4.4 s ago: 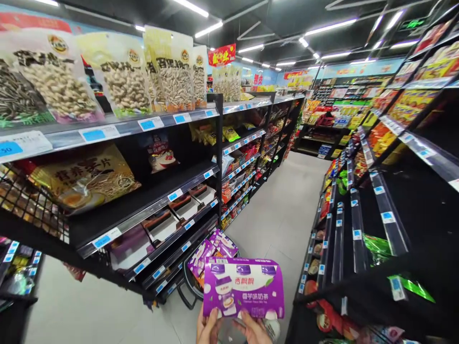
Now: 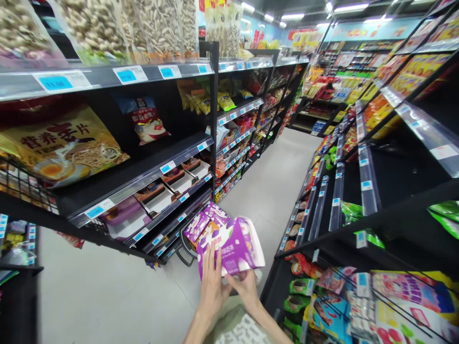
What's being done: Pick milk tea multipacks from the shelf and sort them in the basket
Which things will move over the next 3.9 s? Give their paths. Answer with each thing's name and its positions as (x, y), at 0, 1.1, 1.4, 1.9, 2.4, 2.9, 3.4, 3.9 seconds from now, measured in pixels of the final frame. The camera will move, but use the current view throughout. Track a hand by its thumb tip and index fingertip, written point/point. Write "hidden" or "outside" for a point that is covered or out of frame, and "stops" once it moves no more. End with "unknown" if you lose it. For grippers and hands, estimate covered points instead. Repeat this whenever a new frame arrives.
purple taro milk tea multipack: (229, 248) (217, 257) stops
left hand: (231, 276)/(222, 248) (214, 272)/(210, 258) (214, 270)/(209, 260) (214, 269)/(210, 261) (213, 269)/(209, 260) (214, 268)/(211, 264) (213, 269)/(210, 261) (213, 269)/(209, 261)
right hand: (226, 275)/(235, 255) (245, 265)/(247, 252) (245, 263)/(246, 252) (245, 263)/(247, 255) stops

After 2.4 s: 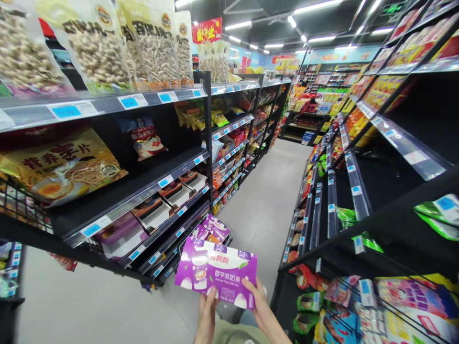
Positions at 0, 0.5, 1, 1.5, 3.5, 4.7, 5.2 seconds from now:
purple taro milk tea multipack: (216, 272) (217, 272) (216, 272) (216, 273) (251, 297) (247, 298) (246, 296)
left hand: (213, 285)/(209, 277) (214, 284)/(212, 281) (214, 285)/(210, 278) (213, 286)/(209, 277) (233, 312)/(245, 306) (228, 306)/(240, 301) (227, 306)/(239, 298)

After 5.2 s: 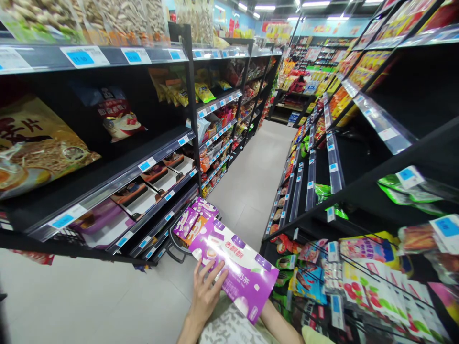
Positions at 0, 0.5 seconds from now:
purple taro milk tea multipack: (234, 268) (218, 257)
left hand: (217, 278)/(227, 271) (208, 270)/(202, 254)

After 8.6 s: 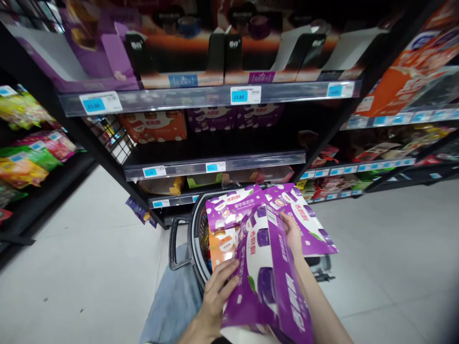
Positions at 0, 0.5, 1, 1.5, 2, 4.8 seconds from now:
purple taro milk tea multipack: (265, 277) (221, 241) (246, 218) (248, 220) (230, 168) hidden
right hand: (279, 215)/(273, 214) (263, 221)/(259, 212) (281, 217)/(291, 197) (269, 241)/(283, 204) (280, 208)/(281, 198) (260, 271)/(259, 259)

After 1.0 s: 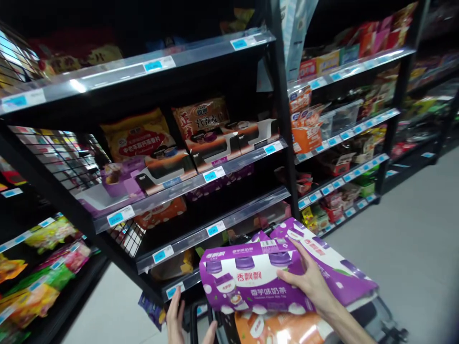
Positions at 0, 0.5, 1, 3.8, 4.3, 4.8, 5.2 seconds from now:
purple taro milk tea multipack: (255, 278) (258, 280) (225, 230) hidden hidden hidden (203, 194)
left hand: (207, 312)/(180, 289) (234, 318)/(227, 262) (200, 245)/(197, 224) unknown
right hand: (280, 266)/(289, 238) (278, 299)/(280, 250) (281, 256)/(280, 244) outside/(299, 335) outside/(297, 329) (355, 263)/(362, 261) (342, 269)/(356, 277)

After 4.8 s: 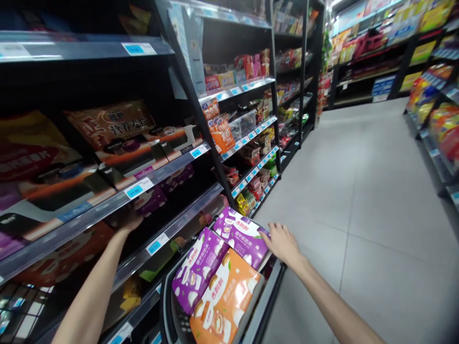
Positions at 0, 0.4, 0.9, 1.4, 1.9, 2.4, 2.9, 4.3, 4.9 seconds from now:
purple taro milk tea multipack: (242, 236) (242, 236) (241, 235) (244, 232) (229, 235) (216, 274) stops
right hand: (261, 232)/(266, 228) (257, 239)/(266, 241) (246, 235)/(264, 225) (248, 229)/(262, 224) (246, 234)/(249, 229) (232, 256)/(234, 251) stops

